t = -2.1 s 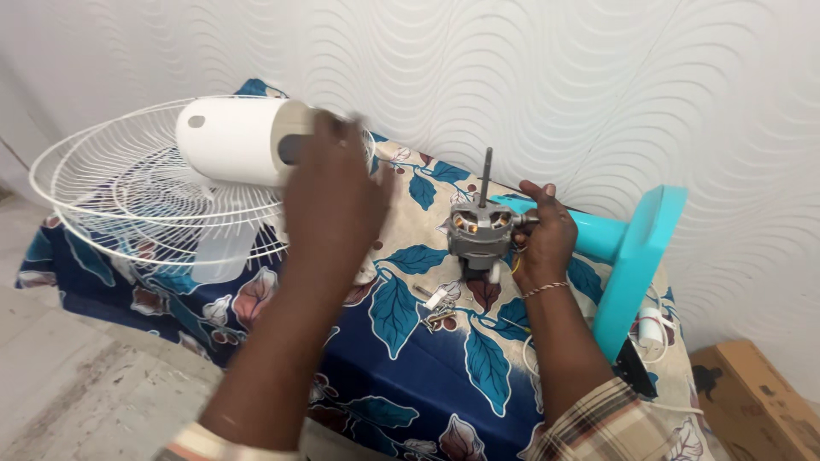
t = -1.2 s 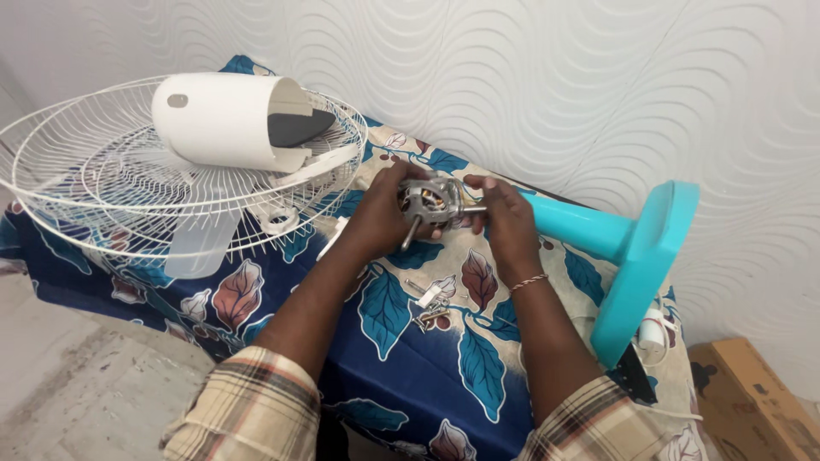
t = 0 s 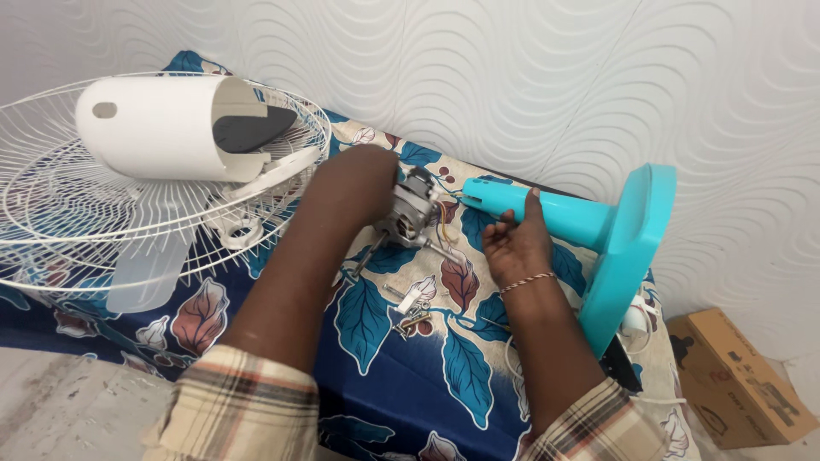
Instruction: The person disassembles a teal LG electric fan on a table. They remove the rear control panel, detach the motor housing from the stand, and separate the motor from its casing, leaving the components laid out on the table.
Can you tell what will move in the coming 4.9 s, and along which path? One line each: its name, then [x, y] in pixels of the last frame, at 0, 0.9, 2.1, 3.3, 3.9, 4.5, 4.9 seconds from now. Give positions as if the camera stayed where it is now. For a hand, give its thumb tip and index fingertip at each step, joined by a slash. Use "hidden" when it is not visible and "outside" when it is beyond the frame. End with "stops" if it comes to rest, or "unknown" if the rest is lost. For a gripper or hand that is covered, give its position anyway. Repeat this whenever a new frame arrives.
grey metal fan motor: [410, 211] [419, 193] [400, 207] stops
teal fan stand with base: [615, 241] [616, 237] [639, 245] [631, 243] [635, 241] [628, 238] [628, 238]
bunch of thin coloured wires: [446, 195] hidden [437, 177] [438, 167] [437, 161] [439, 165] [443, 175]
left hand: [383, 192]/[389, 179] [409, 226]/[418, 178] [422, 169]/[419, 167] [423, 170]/[421, 162] [432, 168]/[418, 166] [434, 170]/[418, 168] [438, 171]/[423, 176]
right hand: [538, 188]/[515, 206] [532, 183]/[520, 204] [531, 207]/[531, 223] [443, 230]/[467, 200] [447, 224]/[438, 218] [456, 223]/[459, 217] [464, 189]/[471, 184]

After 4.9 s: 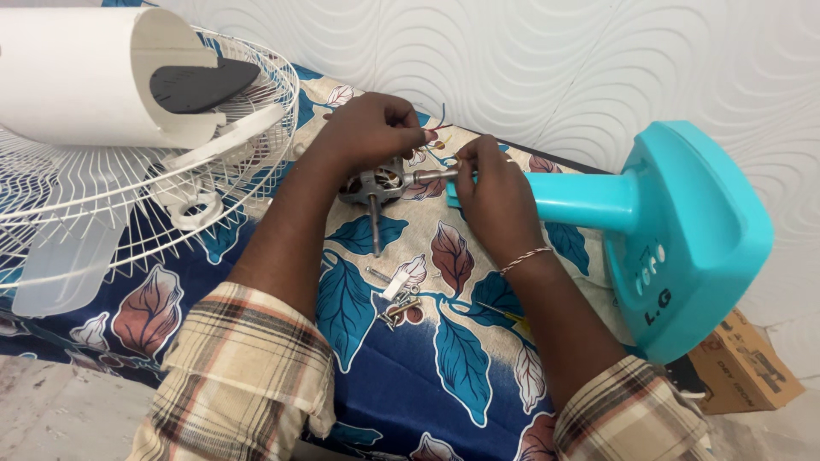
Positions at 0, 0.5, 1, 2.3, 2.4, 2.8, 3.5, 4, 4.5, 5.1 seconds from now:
bunch of thin coloured wires: [436, 145] [446, 147] [446, 141] [438, 149] [440, 150] [447, 158] [442, 161] [444, 162] stops
left hand: [429, 140]/[412, 146] [440, 144]/[432, 136] [431, 138]/[425, 121] [422, 134]/[426, 138] [422, 134]/[425, 137] [442, 156]/[443, 144] [426, 165]/[435, 151] [428, 162]/[437, 150] [431, 164]/[438, 150] [437, 172]/[436, 156]
right hand: [460, 161]/[468, 156] [462, 161]/[466, 153] [460, 160]/[475, 133] [449, 172]/[453, 160] [449, 168]/[454, 162] [449, 162]/[453, 154] [454, 165]/[455, 158] [458, 164]/[461, 156] [455, 166]/[458, 161] [449, 174]/[459, 165]

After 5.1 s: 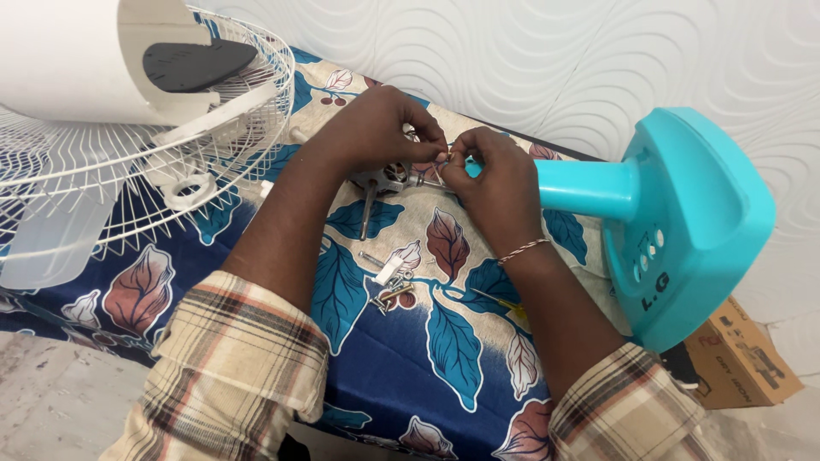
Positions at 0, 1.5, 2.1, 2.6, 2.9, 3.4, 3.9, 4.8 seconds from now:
bunch of thin coloured wires: [447, 154] [448, 150] [447, 148] [460, 144] stops
left hand: [437, 158]/[437, 142] [438, 143]/[437, 135] [440, 135]/[440, 126] [460, 131]/[459, 120] stops
right hand: [450, 161]/[460, 151] [468, 154]/[470, 124] [459, 153]/[465, 147] [463, 141]/[488, 114] [461, 138]/[501, 111] [461, 137]/[506, 105] [463, 143]/[504, 109] [462, 141]/[503, 112]

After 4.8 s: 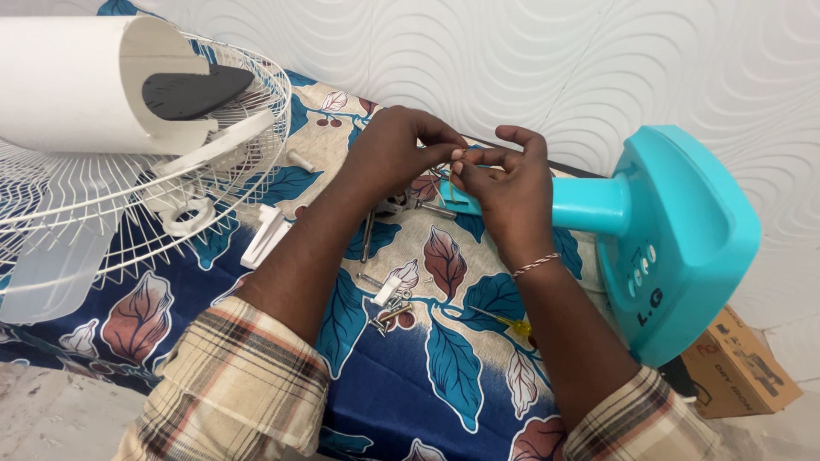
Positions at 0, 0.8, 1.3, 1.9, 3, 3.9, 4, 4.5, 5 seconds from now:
left hand: [457, 156]/[458, 145] [458, 161]/[453, 153] [455, 163]/[450, 156] [455, 165]/[450, 154] [454, 159]/[450, 156] [449, 174]/[450, 163] [449, 176]/[453, 163] [447, 172]/[449, 161] [450, 178]/[451, 167]
right hand: [459, 162]/[498, 131] [459, 168]/[507, 130] [457, 174]/[508, 136] [457, 166]/[517, 126] [476, 150]/[481, 148] [462, 173]/[471, 131] [463, 174]/[474, 129] [481, 158]/[483, 151] [470, 167]/[484, 150]

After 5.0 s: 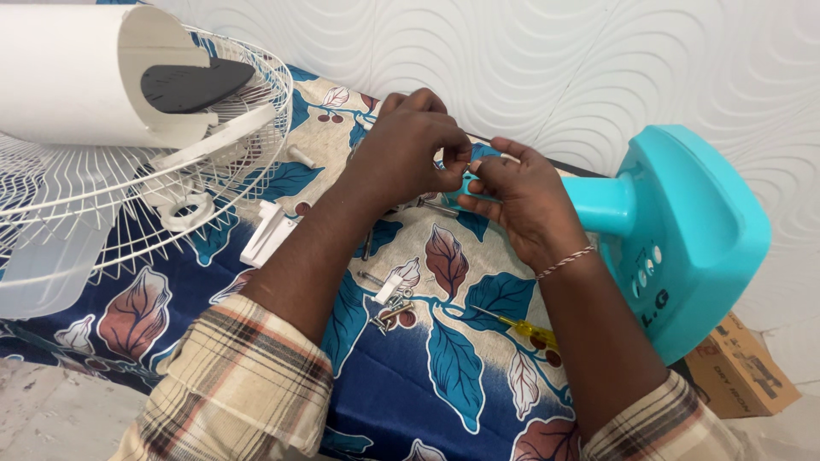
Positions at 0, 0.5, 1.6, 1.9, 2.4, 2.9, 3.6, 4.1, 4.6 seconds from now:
left hand: [457, 174]/[458, 163] [458, 169]/[459, 153] [478, 155]/[482, 120] [462, 159]/[461, 127] [456, 159]/[446, 120] [456, 158]/[444, 124] [454, 166]/[438, 133] stops
right hand: [477, 163]/[491, 146] [472, 172]/[482, 112] [483, 152]/[518, 111] [470, 168]/[485, 117] [467, 170]/[491, 102] [466, 161]/[491, 112] [496, 161]/[518, 130] [487, 158]/[503, 140] [472, 168]/[495, 122]

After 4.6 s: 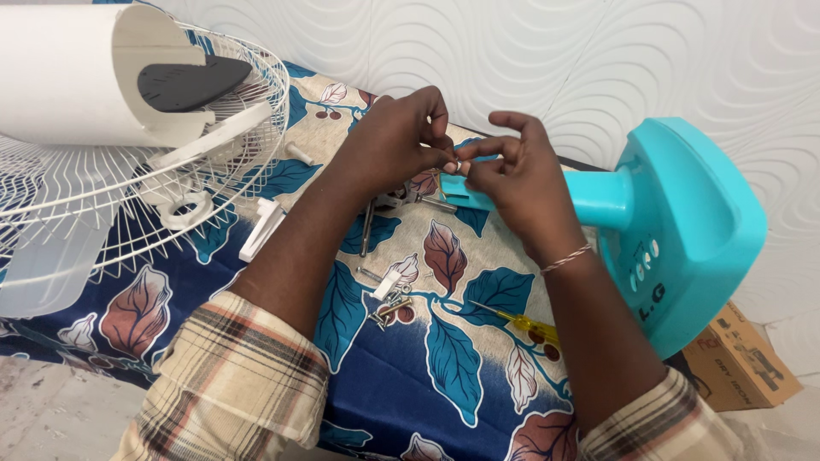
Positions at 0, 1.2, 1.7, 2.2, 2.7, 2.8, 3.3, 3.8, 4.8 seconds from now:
right hand: [469, 165]/[492, 119] [462, 157]/[475, 145] [464, 174]/[481, 115] [486, 149]/[509, 120] [470, 154]/[488, 131] [467, 158]/[485, 136] [465, 167]/[482, 128] [489, 158]/[473, 114] [491, 155]/[483, 118]

